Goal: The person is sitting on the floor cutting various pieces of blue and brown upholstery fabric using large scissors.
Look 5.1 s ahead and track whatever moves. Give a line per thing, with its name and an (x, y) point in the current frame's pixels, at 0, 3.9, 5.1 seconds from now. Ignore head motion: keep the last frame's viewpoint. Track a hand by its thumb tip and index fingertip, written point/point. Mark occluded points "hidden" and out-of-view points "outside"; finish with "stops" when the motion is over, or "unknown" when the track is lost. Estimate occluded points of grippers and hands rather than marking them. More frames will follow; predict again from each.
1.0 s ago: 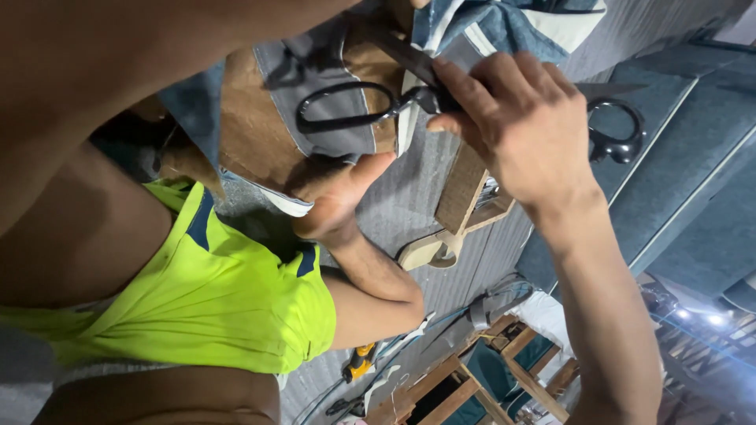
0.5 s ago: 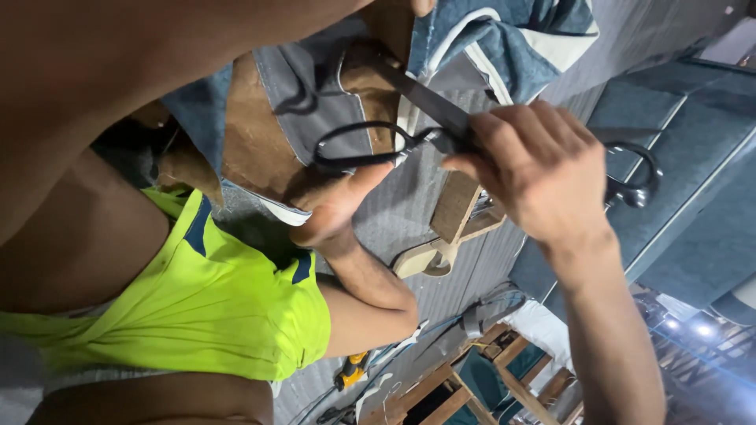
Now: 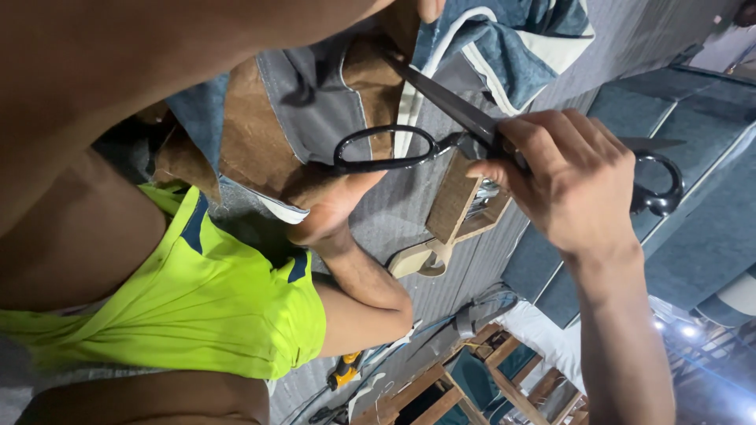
large black scissors: (499, 142) (424, 121) (446, 204)
blue and brown upholstery fabric with white piping: (354, 94) (318, 54) (375, 105)
left hand: (401, 22)/(387, 15) outside (349, 136)/(331, 112)
right hand: (468, 170)/(513, 129) (403, 137)/(413, 129) (436, 205)/(452, 203)

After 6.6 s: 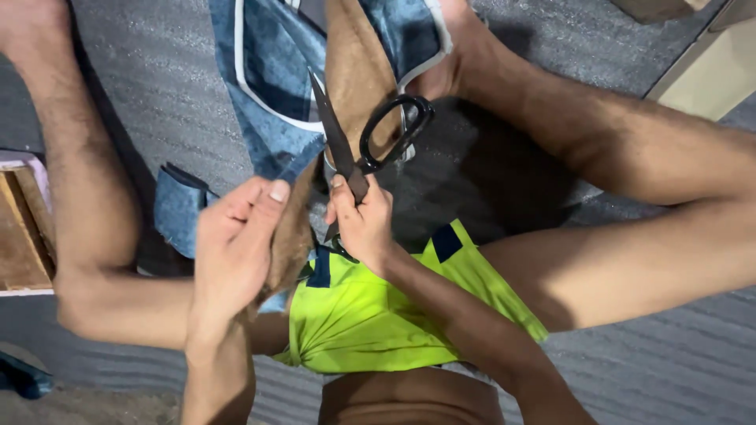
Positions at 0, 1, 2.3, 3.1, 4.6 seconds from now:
large black scissors: (357, 179) (351, 197) (327, 177) (346, 210) (315, 179)
blue and brown upholstery fabric with white piping: (313, 118) (292, 139) (277, 151) (274, 161) (256, 176)
left hand: (279, 188)/(280, 225) (275, 207)/(268, 241) (252, 224)/(247, 253) (235, 234)/(235, 262) (213, 262)/(214, 291)
right hand: (337, 177)/(336, 190) (332, 197)/(327, 211) (307, 170)/(311, 183) (326, 207)/(325, 214) (294, 174)/(291, 187)

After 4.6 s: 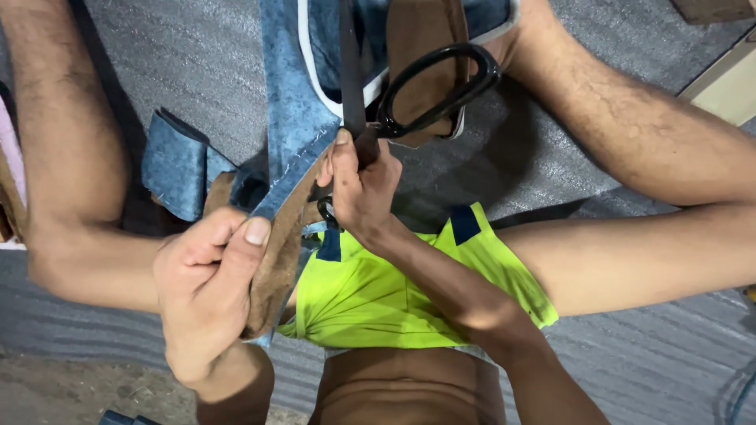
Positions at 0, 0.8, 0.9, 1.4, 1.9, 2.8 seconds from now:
large black scissors: (363, 142) (358, 150) (356, 148) (353, 162) (333, 191) (337, 180)
blue and brown upholstery fabric with white piping: (313, 130) (303, 138) (301, 138) (295, 139) (270, 142) (251, 144)
left hand: (260, 223)/(256, 255) (213, 241)/(219, 272) (219, 244)/(223, 274) (196, 248)/(203, 283) (120, 294)/(140, 321) (76, 300)/(113, 320)
right hand: (342, 134)/(333, 149) (337, 144)/(326, 153) (333, 143)/(325, 151) (327, 162)/(320, 175) (307, 181)/(305, 204) (304, 181)/(298, 190)

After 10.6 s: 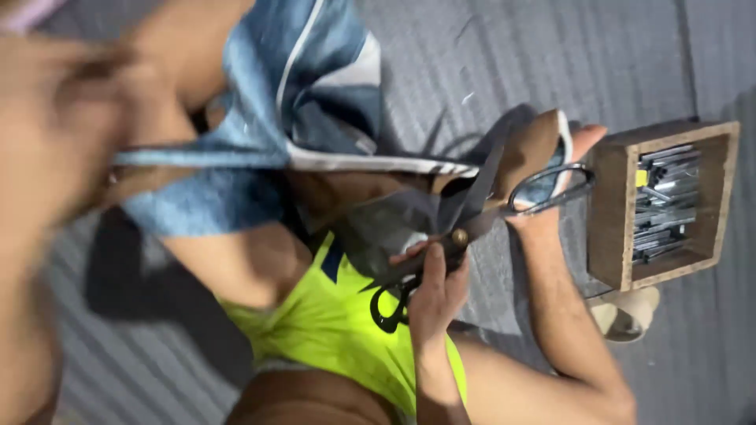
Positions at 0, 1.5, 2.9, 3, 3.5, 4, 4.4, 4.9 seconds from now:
large black scissors: (459, 236) (427, 235) (398, 247) (395, 260) (452, 279) (453, 227) (440, 190) (424, 217)
blue and brown upholstery fabric with white piping: (289, 148) (410, 183) (347, 199) (346, 193) (340, 156) (357, 150) (367, 154) (368, 169)
left hand: (168, 158)/(119, 104) (436, 248)/(414, 253) (325, 302)/(303, 307) (306, 291)/(291, 291) (320, 208)/(336, 182) (421, 193)/(397, 200) (424, 199)/(403, 207) (400, 228)/(376, 240)
right hand: (434, 250)/(432, 245) (416, 238)/(421, 234) (389, 258)/(390, 254) (384, 272)/(387, 275) (433, 282)/(433, 282) (438, 220)/(441, 222) (430, 189)/(438, 187) (416, 232)/(425, 223)

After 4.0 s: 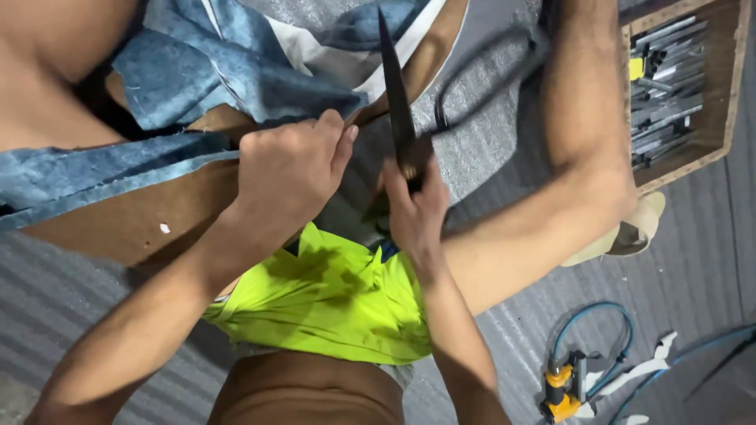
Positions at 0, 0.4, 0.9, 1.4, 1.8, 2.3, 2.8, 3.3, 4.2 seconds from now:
large black scissors: (411, 165) (390, 124) (380, 160) (369, 151) (361, 166) (405, 247) (383, 207) (373, 193) (381, 219)
blue and brown upholstery fabric with white piping: (260, 89) (274, 91) (268, 109) (249, 139) (234, 152) (213, 135) (229, 131) (231, 141) (234, 167)
left hand: (354, 130)/(328, 144) (359, 137)/(336, 151) (326, 176)/(300, 195) (286, 228)/(247, 258) (270, 238)/(229, 267) (206, 208)/(181, 214) (311, 171)/(285, 191) (329, 189)/(307, 211) (308, 227)/(285, 250)
right hand: (392, 160)/(397, 161) (376, 125)/(388, 121) (374, 178)/(383, 166) (359, 150)/(369, 139) (355, 179)/(369, 173) (385, 252)/(390, 248) (363, 203)/(379, 204) (354, 187)/(370, 182) (358, 215)/(376, 216)

